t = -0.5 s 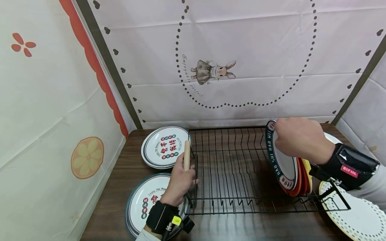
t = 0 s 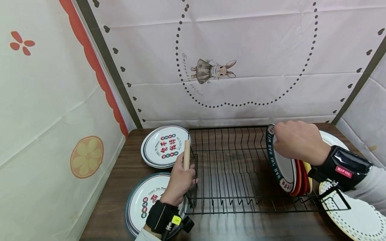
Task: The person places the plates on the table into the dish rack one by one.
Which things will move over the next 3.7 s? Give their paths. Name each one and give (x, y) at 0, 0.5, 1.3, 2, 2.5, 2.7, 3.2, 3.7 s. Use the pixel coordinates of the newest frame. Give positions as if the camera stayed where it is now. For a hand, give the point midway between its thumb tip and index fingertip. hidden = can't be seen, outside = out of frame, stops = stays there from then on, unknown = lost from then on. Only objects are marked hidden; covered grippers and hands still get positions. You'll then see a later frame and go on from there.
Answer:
right hand: (275, 143) (276, 144) (276, 145) (276, 145) (277, 145) (278, 144) (277, 143) (277, 130)

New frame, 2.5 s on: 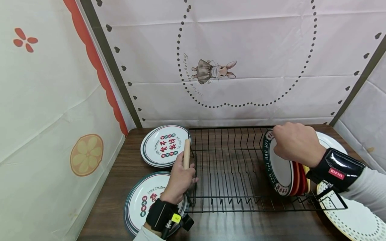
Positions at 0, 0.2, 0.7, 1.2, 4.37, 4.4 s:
white plate with teal lettered rim: (278, 162) (279, 162) (284, 162) (295, 170) stops
right hand: (276, 145) (276, 144) (276, 143) (276, 131) unknown

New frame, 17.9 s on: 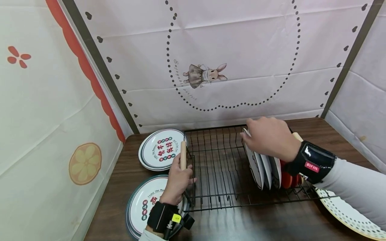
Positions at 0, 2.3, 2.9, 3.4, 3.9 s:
yellow-rimmed dotted plate: (353, 211) hidden hidden (294, 95) (221, 133)

